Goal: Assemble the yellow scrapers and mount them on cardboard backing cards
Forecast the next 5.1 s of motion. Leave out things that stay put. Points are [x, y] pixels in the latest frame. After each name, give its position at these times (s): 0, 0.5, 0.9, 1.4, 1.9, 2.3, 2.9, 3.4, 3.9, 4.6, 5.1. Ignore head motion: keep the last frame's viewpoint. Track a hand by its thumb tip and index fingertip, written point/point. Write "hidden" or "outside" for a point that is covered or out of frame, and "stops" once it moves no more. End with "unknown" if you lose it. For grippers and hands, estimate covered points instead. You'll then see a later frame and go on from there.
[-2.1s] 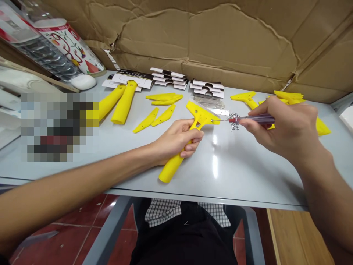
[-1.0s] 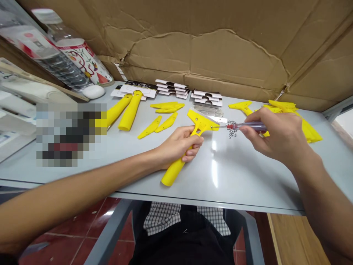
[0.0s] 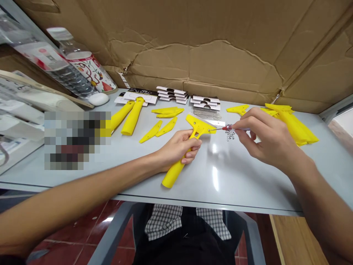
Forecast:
right hand: [239, 131]/[232, 132] [242, 131]/[236, 139] [240, 129]/[235, 126] [238, 134]/[236, 130] [234, 135]/[241, 135] [242, 127]/[240, 128] [234, 132]/[239, 129] [233, 133]/[238, 130] [234, 133]/[240, 129] [237, 135]/[237, 128] [232, 134]/[240, 133]

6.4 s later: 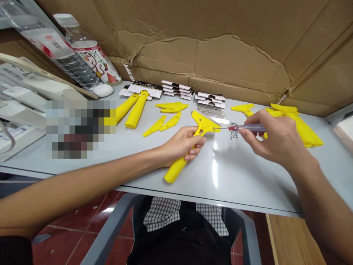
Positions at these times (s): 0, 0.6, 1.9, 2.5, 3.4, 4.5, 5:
screwdriver with clear purple and red handle: [242, 127] [242, 129] [240, 129] [253, 126] [249, 124] hidden hidden
left hand: [209, 144]/[200, 139] [209, 144]/[199, 140] [209, 143]/[200, 139] [204, 126]/[198, 132] [198, 124]/[200, 131] [207, 126]/[208, 132] [210, 130]/[208, 138]
right hand: [240, 131]/[245, 127] [239, 130]/[246, 129] [236, 131]/[237, 132] [249, 131]/[248, 132] [245, 129]/[244, 126] [239, 129]/[235, 133] [242, 129]/[233, 128]

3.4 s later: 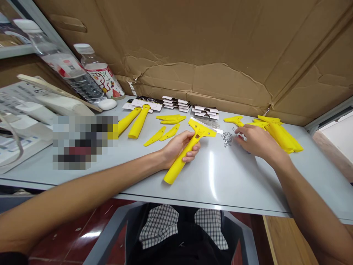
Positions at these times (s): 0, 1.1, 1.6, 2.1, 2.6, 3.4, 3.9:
yellow scraper: [188, 149] [195, 152] [195, 154] stops
left hand: [195, 134]/[197, 140] [203, 136]/[204, 141] [206, 139]/[204, 146] stops
right hand: [237, 137]/[236, 135] [232, 138]/[229, 142] [234, 138]/[227, 136] [232, 137]/[225, 133] [234, 139]/[225, 134] [233, 139]/[226, 135] [226, 139]/[221, 132]

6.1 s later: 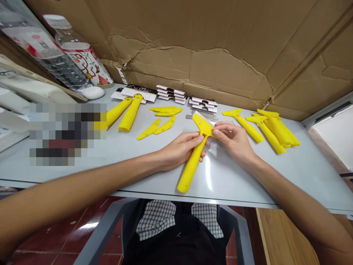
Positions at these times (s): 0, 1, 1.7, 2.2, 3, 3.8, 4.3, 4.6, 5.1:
yellow scraper: [196, 153] [197, 152] [186, 141] [183, 141] [185, 149] [183, 147] [186, 145] [187, 146] [190, 157]
left hand: [209, 136]/[208, 145] [207, 136]/[208, 144] [199, 127]/[200, 136] [198, 137]/[191, 111] [194, 143]/[204, 132] [203, 135]/[198, 127] [200, 134]/[198, 130] [203, 132]/[198, 129] [205, 138]/[201, 136]
right hand: [211, 132]/[212, 132] [218, 129]/[219, 126] [231, 125]/[229, 125] [212, 139]/[210, 131] [209, 141]/[208, 132] [229, 127]/[227, 127] [232, 138]/[227, 140] [232, 136]/[227, 140] [213, 136]/[211, 137]

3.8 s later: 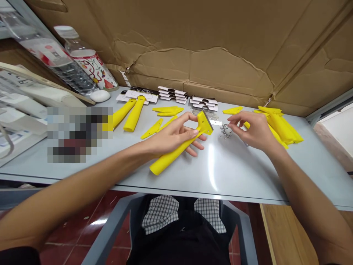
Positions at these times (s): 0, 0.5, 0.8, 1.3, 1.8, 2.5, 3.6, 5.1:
yellow scraper: [184, 145] [188, 143] [188, 144] [191, 155] [192, 158] [192, 159] [190, 154] [191, 157]
screwdriver with clear purple and red handle: hidden hidden hidden hidden [241, 134] [241, 134] [241, 133] [224, 129]
left hand: [203, 133]/[198, 125] [201, 132]/[199, 128] [203, 131]/[199, 127] [206, 136]/[201, 135] [207, 139]/[202, 138] [208, 141]/[202, 140] [203, 134]/[199, 133] [205, 135]/[199, 135]
right hand: [229, 125]/[226, 125] [233, 136]/[228, 138] [233, 134]/[228, 138] [212, 134]/[211, 135] [204, 134]/[204, 133] [204, 134]/[203, 133] [240, 127]/[244, 126] [225, 133]/[217, 130]

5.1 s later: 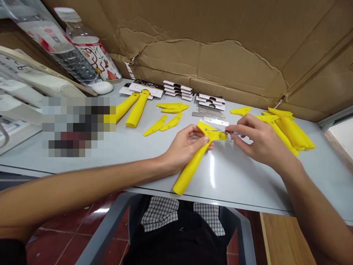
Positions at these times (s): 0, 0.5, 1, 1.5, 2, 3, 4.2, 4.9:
right hand: [233, 135]/[225, 131] [233, 134]/[224, 131] [236, 138]/[223, 134] [237, 138]/[230, 140] [236, 140]/[233, 141] [245, 131]/[241, 129] [239, 135]/[235, 137] [237, 136]/[234, 136]

